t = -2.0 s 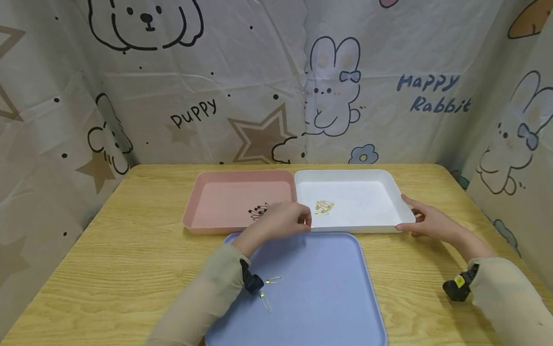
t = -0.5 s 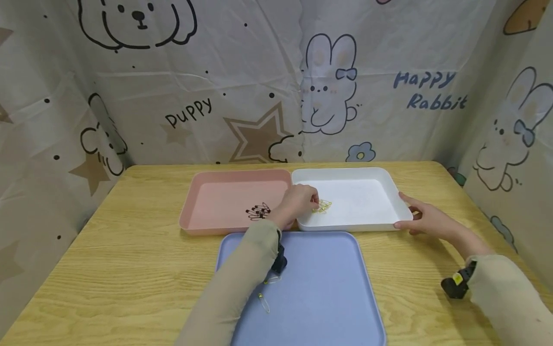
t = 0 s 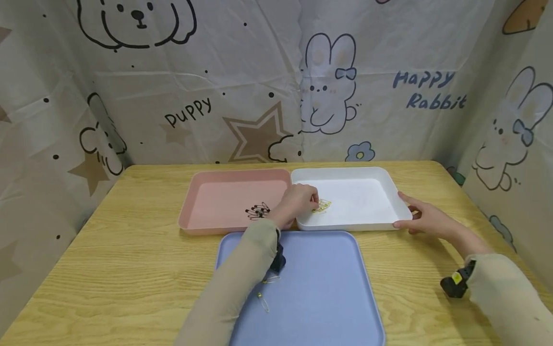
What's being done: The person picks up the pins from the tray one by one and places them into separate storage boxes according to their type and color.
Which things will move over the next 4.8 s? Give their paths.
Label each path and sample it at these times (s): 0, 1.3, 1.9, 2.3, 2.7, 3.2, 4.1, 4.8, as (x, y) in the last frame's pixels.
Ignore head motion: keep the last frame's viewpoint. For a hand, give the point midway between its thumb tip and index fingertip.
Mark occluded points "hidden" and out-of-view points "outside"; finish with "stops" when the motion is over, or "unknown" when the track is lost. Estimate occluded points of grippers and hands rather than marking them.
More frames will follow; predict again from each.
gold safety pin: (271, 280) (271, 280) (271, 280) (271, 280) (274, 278) (276, 280) hidden (315, 219)
left hand: (316, 205) (285, 225) (268, 247) (265, 269) (267, 275) (269, 272) (296, 244) (309, 220)

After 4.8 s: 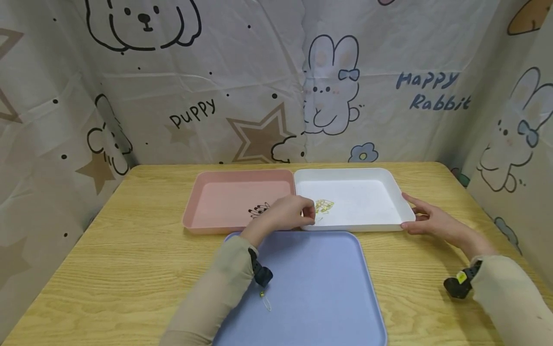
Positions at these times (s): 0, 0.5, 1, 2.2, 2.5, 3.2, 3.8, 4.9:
gold safety pin: (266, 303) (266, 303) (266, 303) (266, 303) (266, 303) (266, 303) (267, 304) (281, 286)
left hand: (312, 221) (320, 210) (321, 210) (313, 214) (307, 224) (287, 248) (267, 290) (277, 277)

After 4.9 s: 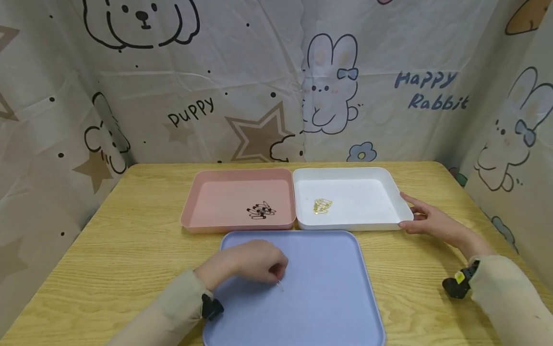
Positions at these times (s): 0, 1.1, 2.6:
gold safety pin: (280, 285) (318, 244) (320, 209)
left hand: (275, 276) (318, 238) (319, 206)

